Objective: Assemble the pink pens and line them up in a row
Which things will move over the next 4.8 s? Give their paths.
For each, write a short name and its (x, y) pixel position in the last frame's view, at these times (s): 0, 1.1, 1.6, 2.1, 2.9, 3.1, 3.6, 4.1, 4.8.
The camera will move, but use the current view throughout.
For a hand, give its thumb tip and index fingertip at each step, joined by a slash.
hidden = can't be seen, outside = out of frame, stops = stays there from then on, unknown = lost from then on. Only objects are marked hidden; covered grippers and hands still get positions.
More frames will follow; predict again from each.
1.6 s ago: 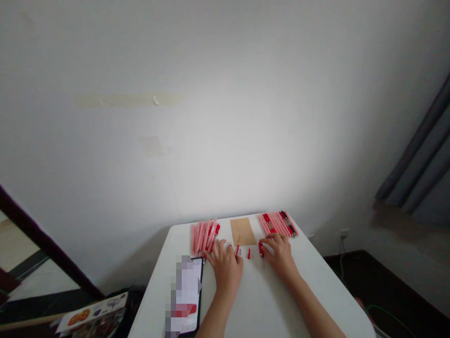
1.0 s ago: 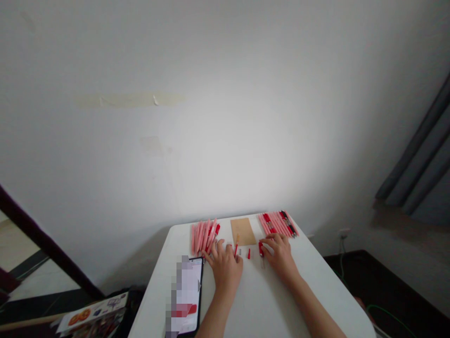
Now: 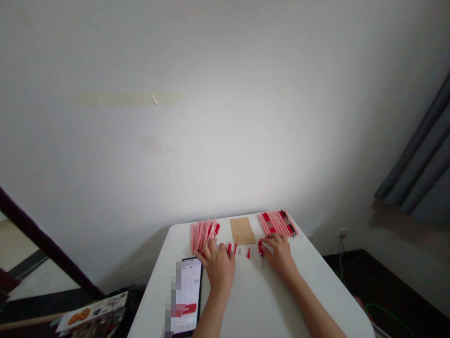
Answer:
red pen grip section: (229, 249) (248, 250) (249, 251) (250, 251) (251, 250) (251, 250) (250, 250) (249, 250) (253, 252)
left hand: (229, 250)/(226, 249) (244, 252)/(246, 249) (244, 251)/(247, 248) (240, 251)/(244, 253) (243, 249)/(243, 249) (242, 248)/(243, 250) (243, 249)/(243, 250) (240, 246)/(242, 248) (238, 246)/(240, 252)
right hand: (264, 245)/(259, 241) (256, 249)/(254, 250) (256, 248)/(253, 252) (255, 250)/(253, 253) (256, 249)/(255, 247) (257, 249)/(255, 248) (257, 249)/(254, 247) (255, 251)/(252, 246) (257, 248)/(260, 252)

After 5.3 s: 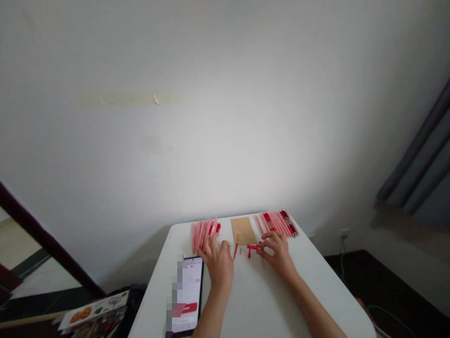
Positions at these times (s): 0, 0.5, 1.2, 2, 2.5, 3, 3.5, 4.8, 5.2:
red pen grip section: (252, 247) (252, 247) (252, 247) (249, 248) (232, 243) (231, 246) stops
left hand: (226, 248)/(229, 246) (224, 249)/(229, 248) (224, 249)/(223, 244) (244, 249)/(245, 246) (230, 245)/(229, 245) (229, 250)/(227, 247) (229, 250)/(227, 248) (241, 251)/(240, 252) (243, 255)/(241, 253)

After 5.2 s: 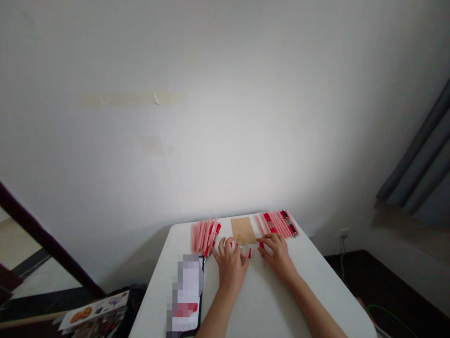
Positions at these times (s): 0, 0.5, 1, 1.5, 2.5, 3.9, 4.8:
left hand: (244, 255)/(241, 253) (244, 256)/(242, 257) (242, 253)/(240, 252) (230, 261)/(229, 247) (231, 270)/(226, 259) (236, 267)/(237, 258) (251, 255)/(251, 254)
right hand: (260, 247)/(257, 240) (261, 247)/(257, 240) (262, 246)/(258, 240) (268, 246)/(262, 241) (272, 254)/(266, 253) (261, 246)/(256, 241) (264, 246)/(260, 244)

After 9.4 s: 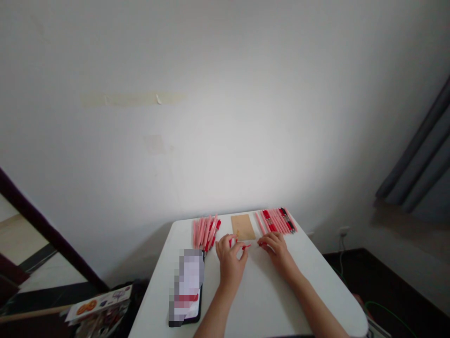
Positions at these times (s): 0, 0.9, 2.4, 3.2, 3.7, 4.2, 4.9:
clear pen barrel with red clip: (254, 242) (253, 242) (251, 242) (265, 245) (264, 242) (259, 242) (254, 242)
small red pen plunger: (245, 248) (248, 248) (253, 243) hidden hidden hidden hidden

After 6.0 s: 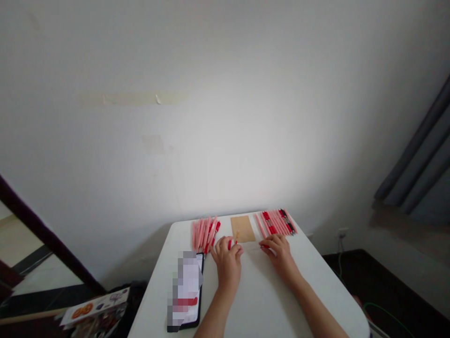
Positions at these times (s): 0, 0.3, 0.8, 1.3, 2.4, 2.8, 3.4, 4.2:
left hand: (239, 250)/(242, 249) (239, 250)/(241, 247) (239, 248)/(240, 246) (239, 248)/(240, 246) (239, 248)/(240, 244) (239, 250)/(242, 251) (236, 247)/(239, 246) (233, 247)/(233, 242)

